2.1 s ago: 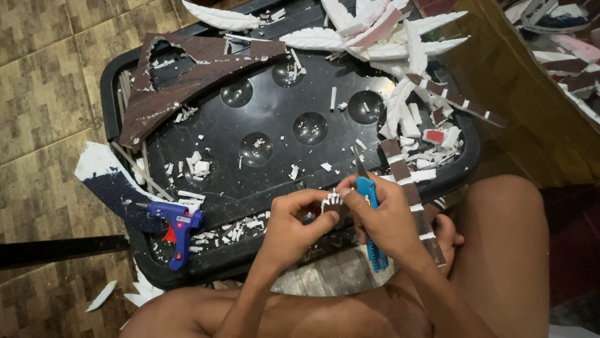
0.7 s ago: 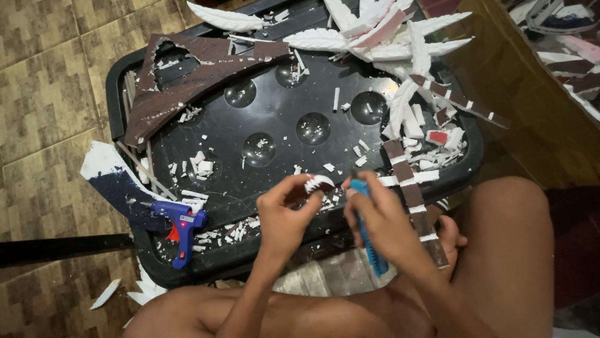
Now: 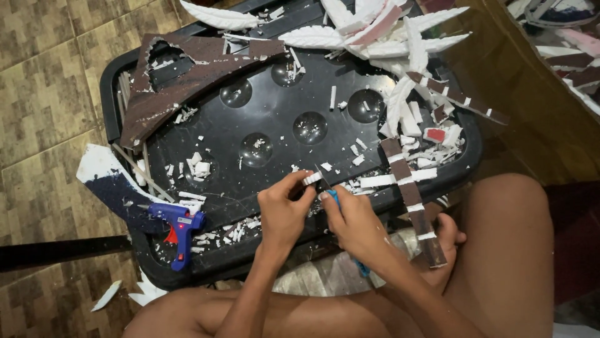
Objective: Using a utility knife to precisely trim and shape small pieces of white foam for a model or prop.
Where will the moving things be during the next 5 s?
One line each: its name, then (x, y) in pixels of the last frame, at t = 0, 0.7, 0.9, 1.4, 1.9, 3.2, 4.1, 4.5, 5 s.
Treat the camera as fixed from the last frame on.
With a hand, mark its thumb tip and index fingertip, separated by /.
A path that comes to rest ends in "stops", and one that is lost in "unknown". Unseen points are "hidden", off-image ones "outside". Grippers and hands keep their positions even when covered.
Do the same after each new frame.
blue utility knife: (336, 202) (334, 200) (333, 198) (334, 199) (332, 193) (334, 193) (329, 187) (334, 194) (331, 189)
right hand: (328, 193)/(329, 214) (327, 194)/(328, 214) (325, 197)/(329, 214) (327, 197)/(335, 215) (325, 195)/(333, 209) (327, 195)/(335, 207) (322, 186)/(332, 202) (329, 197)/(337, 210) (328, 189)/(334, 204)

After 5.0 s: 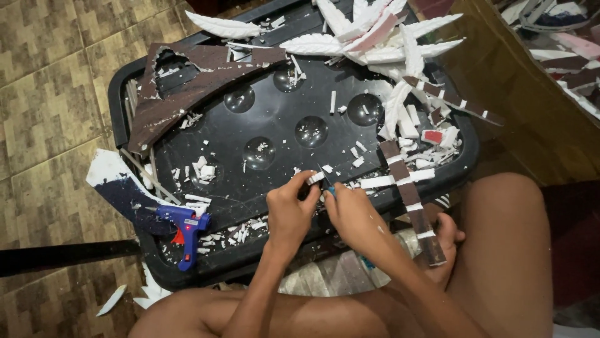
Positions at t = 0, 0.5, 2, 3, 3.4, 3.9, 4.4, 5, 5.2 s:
blue utility knife: (332, 192) (330, 192) (363, 208) (368, 211) (374, 211) (359, 235) (353, 223) (349, 215) (343, 213)
small brown foam piece with white teeth: (314, 180) (314, 180) (325, 200) (331, 206) (333, 207) (318, 193) stops
left hand: (315, 187)/(315, 174) (314, 188)/(315, 174) (326, 213)/(327, 186) (335, 219)/(331, 192) (333, 221)/(331, 194) (322, 204)/(316, 185) (323, 205)/(318, 189) (316, 209)/(318, 187) (317, 209)/(319, 189)
right hand: (329, 191)/(336, 206) (326, 191)/(335, 203) (341, 196)/(336, 194) (344, 198)/(343, 200) (352, 195)/(353, 205) (344, 206)/(340, 230) (339, 205)/(338, 232) (340, 217)/(339, 230) (337, 217)/(338, 225)

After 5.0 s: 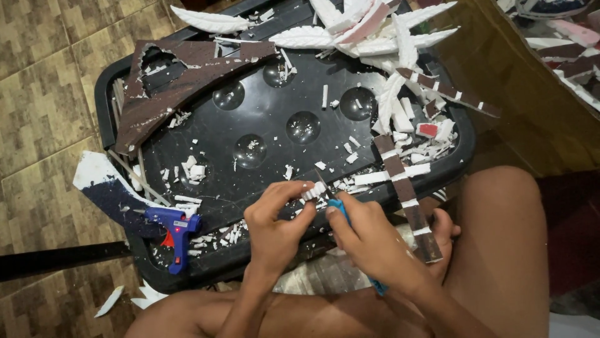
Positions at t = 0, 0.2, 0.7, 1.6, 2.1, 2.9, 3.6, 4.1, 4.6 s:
blue utility knife: (341, 212) (337, 210) (346, 242) (369, 210) (374, 213) (371, 211) (367, 211) (343, 208) (337, 203)
small brown foam piece with white teeth: (313, 192) (314, 193) (311, 191) (322, 200) (329, 206) (327, 204) (327, 200) (288, 168) (294, 168)
left hand: (308, 207)/(309, 185) (309, 207)/(310, 186) (307, 206)/(306, 183) (330, 212)/(320, 188) (326, 221)/(326, 197) (324, 219)/(323, 192) (331, 210)/(323, 188) (283, 171)/(273, 158) (283, 171)/(286, 160)
right hand: (332, 214)/(332, 227) (330, 215)/(331, 222) (327, 213)/(321, 227) (341, 200)/(335, 190) (348, 200)/(340, 195) (347, 207)/(339, 198) (344, 197)/(341, 194) (332, 208)/(337, 211) (336, 207)/(336, 207)

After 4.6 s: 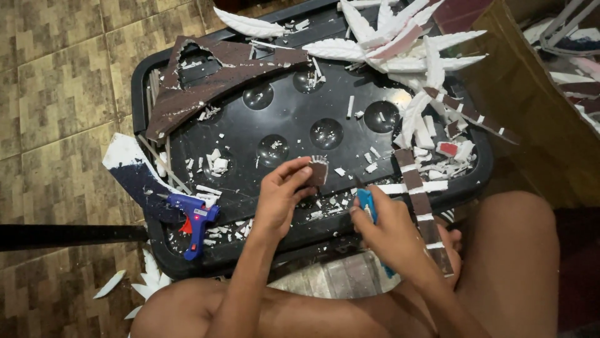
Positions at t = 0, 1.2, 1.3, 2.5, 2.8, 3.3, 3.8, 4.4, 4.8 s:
blue utility knife: (367, 207) (364, 204) (364, 204) (345, 182) (345, 182) (345, 182) (345, 182) (347, 189) (345, 202)
small brown foam piece with white teeth: (317, 171) (285, 187) (286, 184) (339, 191) (344, 196) (352, 192) (339, 195) (303, 183) (281, 183)
left hand: (307, 173)/(310, 163) (282, 182)/(276, 173) (282, 180)/(277, 170) (329, 190)/(334, 194) (326, 195)/(328, 186) (332, 197)/(327, 182) (320, 191)/(322, 182) (305, 191)/(307, 174) (283, 185)/(260, 163)
right hand: (357, 213)/(356, 213) (359, 217)/(361, 194) (360, 220)/(361, 196) (341, 210)/(345, 185) (359, 210)/(349, 183) (367, 199)/(360, 174) (353, 206)/(349, 183) (348, 205)/(354, 180) (358, 213)/(350, 193)

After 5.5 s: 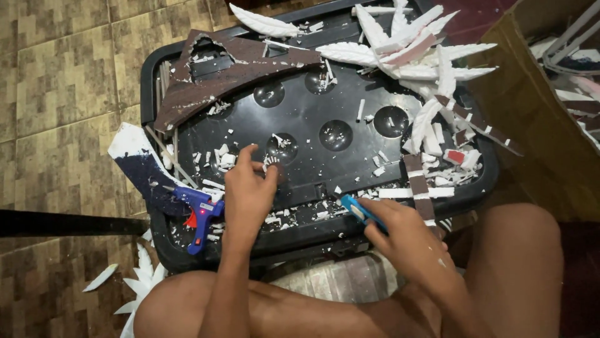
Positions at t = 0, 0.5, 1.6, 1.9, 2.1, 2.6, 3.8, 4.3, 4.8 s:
blue utility knife: (362, 212) (368, 215) (366, 215) (367, 216) (360, 226) (368, 214) (356, 208) (361, 209) (364, 210)
small brown foam piece with white teeth: (271, 165) (280, 167) (287, 171) (288, 172) (287, 171) (293, 174) (321, 201) stops
left hand: (272, 171)/(255, 149) (281, 173)/(268, 150) (287, 178)/(276, 152) (289, 178)/(277, 154) (288, 178)/(277, 153) (291, 182)/(285, 158) (320, 211)/(331, 191) stops
right hand: (372, 228)/(357, 202) (378, 229)/(363, 207) (376, 229)/(361, 206) (377, 229)/(364, 207) (372, 240)/(353, 217) (378, 231)/(362, 204) (369, 248)/(358, 214) (375, 249)/(361, 214) (375, 252)/(365, 214)

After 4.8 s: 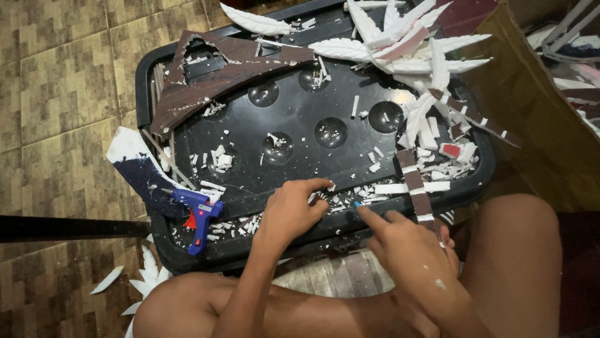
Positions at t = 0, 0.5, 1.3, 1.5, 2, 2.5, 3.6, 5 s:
blue utility knife: (358, 206) (389, 188) (373, 199) (373, 203) (364, 207) (352, 201) (349, 203) (356, 210)
small brown foam piece with white teeth: (319, 197) (323, 194) (311, 186) (326, 190) stops
left hand: (319, 206)/(328, 187) (325, 204)/(328, 187) (326, 185)/(324, 183) (330, 191)/(333, 180) (328, 185)/(328, 181) stops
right hand: (373, 247)/(363, 209) (400, 220)/(397, 181) (386, 221)/(377, 188) (384, 225)/(380, 187) (367, 222)/(370, 207) (357, 227)/(355, 190) (355, 229)/(349, 190) (362, 227)/(352, 192)

